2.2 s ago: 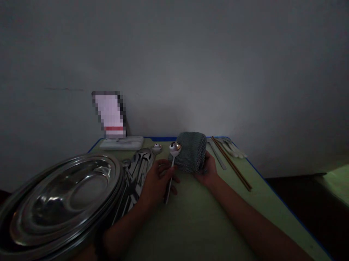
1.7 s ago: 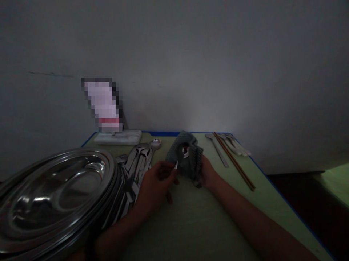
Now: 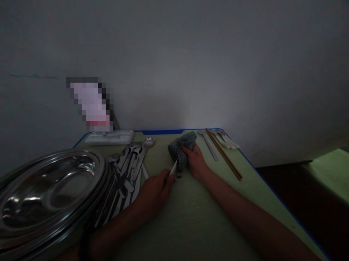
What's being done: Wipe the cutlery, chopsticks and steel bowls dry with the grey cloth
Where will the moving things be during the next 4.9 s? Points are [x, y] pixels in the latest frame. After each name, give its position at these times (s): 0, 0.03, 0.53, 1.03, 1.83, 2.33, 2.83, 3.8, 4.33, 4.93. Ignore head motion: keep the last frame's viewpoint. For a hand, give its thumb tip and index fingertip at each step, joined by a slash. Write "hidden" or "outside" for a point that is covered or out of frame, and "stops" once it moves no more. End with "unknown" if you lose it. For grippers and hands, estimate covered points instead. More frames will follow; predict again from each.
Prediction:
grey cloth: [182, 149] [182, 149] [180, 152] [182, 152] [186, 151] [189, 150] [178, 156] [181, 155] [187, 151] [173, 144]
round steel soup spoon: [175, 166] [175, 166] [173, 165] [174, 166] [177, 168] [179, 165] [176, 158] [182, 153] [182, 142] [138, 125]
left hand: [173, 176]/[172, 184] [173, 176]/[172, 184] [172, 175]/[171, 181] [173, 175]/[172, 182] [177, 181]/[177, 190] [175, 177]/[176, 183] [172, 173]/[171, 183] [173, 177]/[173, 184] [166, 156]/[165, 171] [88, 62]/[121, 105]

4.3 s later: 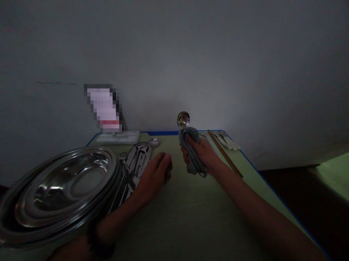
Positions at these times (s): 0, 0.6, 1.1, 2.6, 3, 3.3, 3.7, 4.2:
grey cloth: [191, 149] [180, 141] [187, 142] [180, 115] [179, 124] [178, 121] [192, 108] [182, 120]
round steel soup spoon: [187, 141] [143, 118] [153, 121] [144, 97] [160, 115] [160, 125] [163, 118] [170, 127]
left hand: [172, 154]/[171, 167] [119, 76]/[138, 108] [113, 79]/[142, 106] [157, 112]/[158, 129] [164, 127]/[160, 145] [165, 132]/[158, 153] [166, 125]/[163, 144] [170, 134]/[169, 147]
right hand: [187, 137]/[184, 147] [164, 136]/[168, 149] [173, 133]/[176, 144] [197, 98]/[184, 97] [191, 102]/[176, 103] [174, 109]/[174, 110] [202, 96]/[189, 114] [186, 110]/[184, 111]

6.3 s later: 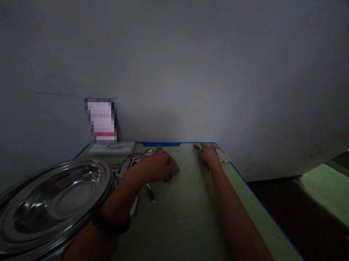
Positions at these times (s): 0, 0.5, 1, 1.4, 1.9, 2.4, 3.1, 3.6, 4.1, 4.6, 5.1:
grey cloth: [170, 166] [165, 165] [165, 165] [165, 165] [162, 162] [166, 157] [180, 130] [171, 139] [183, 131] [179, 131] [185, 130]
round steel soup spoon: hidden hidden hidden [142, 169] [144, 167] [145, 159] [149, 137] [156, 142] [168, 141] [161, 142] [170, 147]
left hand: [175, 163]/[169, 166] [158, 161]/[152, 164] [158, 161]/[150, 165] [146, 160]/[144, 163] [151, 173]/[153, 171] [140, 167]/[140, 172] [142, 140]/[141, 145] [161, 144]/[159, 150] [171, 143]/[171, 146] [160, 143]/[164, 147] [168, 155]/[163, 169]
right hand: [203, 151]/[203, 152] [201, 150]/[203, 148] [204, 150]/[202, 149] [191, 149]/[193, 144] [164, 165]/[166, 155] [166, 172]/[164, 152] [192, 125]/[186, 122] [170, 137]/[174, 127] [190, 125]/[177, 127] [178, 126]/[177, 131] [189, 121]/[181, 122]

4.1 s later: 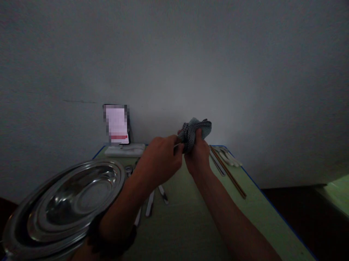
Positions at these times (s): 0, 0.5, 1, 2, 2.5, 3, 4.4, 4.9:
grey cloth: [194, 133] [191, 134] [196, 132] [199, 134] [205, 128] [190, 135] [187, 160] [187, 160]
round steel soup spoon: [179, 143] [173, 144] [182, 149] [186, 150] [187, 146] [183, 137] [179, 150] [177, 149]
left hand: [182, 145]/[182, 148] [173, 145]/[176, 149] [181, 157]/[175, 171] [182, 159]/[177, 170] [175, 161]/[169, 172] [178, 151]/[176, 162] [170, 133]/[172, 138] [168, 136]/[170, 141]
right hand: [201, 128]/[188, 129] [189, 128]/[188, 133] [199, 123]/[191, 124] [201, 126]/[194, 129] [207, 124]/[201, 125] [190, 127]/[182, 134] [181, 156]/[184, 162] [180, 156]/[183, 162]

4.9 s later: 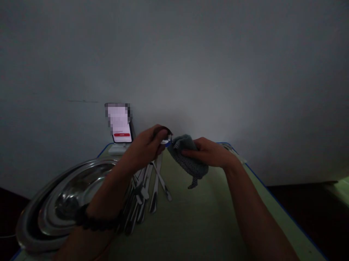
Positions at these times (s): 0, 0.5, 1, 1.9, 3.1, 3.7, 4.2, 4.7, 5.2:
grey cloth: [189, 157] [191, 134] [198, 132] [183, 163] [178, 159] [178, 161] [172, 164] [184, 154] [196, 140]
round steel soup spoon: [179, 146] [187, 148] [185, 142] [187, 134] [219, 154] [218, 154] [217, 158] stops
oval steel spoon: [162, 181] [162, 181] [162, 181] [162, 181] [162, 181] [162, 181] [162, 181] [156, 178] [154, 165]
left hand: [169, 133]/[171, 138] [176, 138]/[178, 148] [179, 154]/[175, 166] [187, 142]/[183, 157] [180, 166]/[173, 168] [171, 163]/[167, 165] [161, 171]/[159, 170] [160, 178]/[161, 168] [157, 168]/[157, 170]
right hand: [182, 153]/[185, 159] [189, 126]/[185, 127] [200, 122]/[196, 129] [183, 136]/[173, 133] [218, 152]/[219, 152] [215, 151]/[217, 150] [176, 172]/[173, 154] [184, 173]/[182, 156] [198, 140]/[197, 141]

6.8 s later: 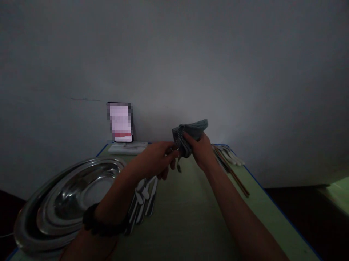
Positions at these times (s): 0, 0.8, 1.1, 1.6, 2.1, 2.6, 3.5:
grey cloth: [188, 137] [190, 138] [198, 132] [208, 130] [201, 132] [196, 133] [199, 159]
oval steel spoon: [177, 150] [179, 143] [184, 144] [193, 143] [191, 137] [189, 139] [158, 137]
left hand: [182, 154]/[178, 161] [176, 147]/[177, 153] [180, 148]/[181, 155] [177, 156]/[175, 165] [175, 144]/[174, 151] [175, 158]/[177, 167] [141, 111]/[147, 123]
right hand: [184, 132]/[188, 129] [192, 129]/[189, 130] [203, 126]/[196, 132] [209, 122]/[207, 122] [205, 125]/[198, 127] [201, 124]/[197, 125] [187, 156]/[186, 159]

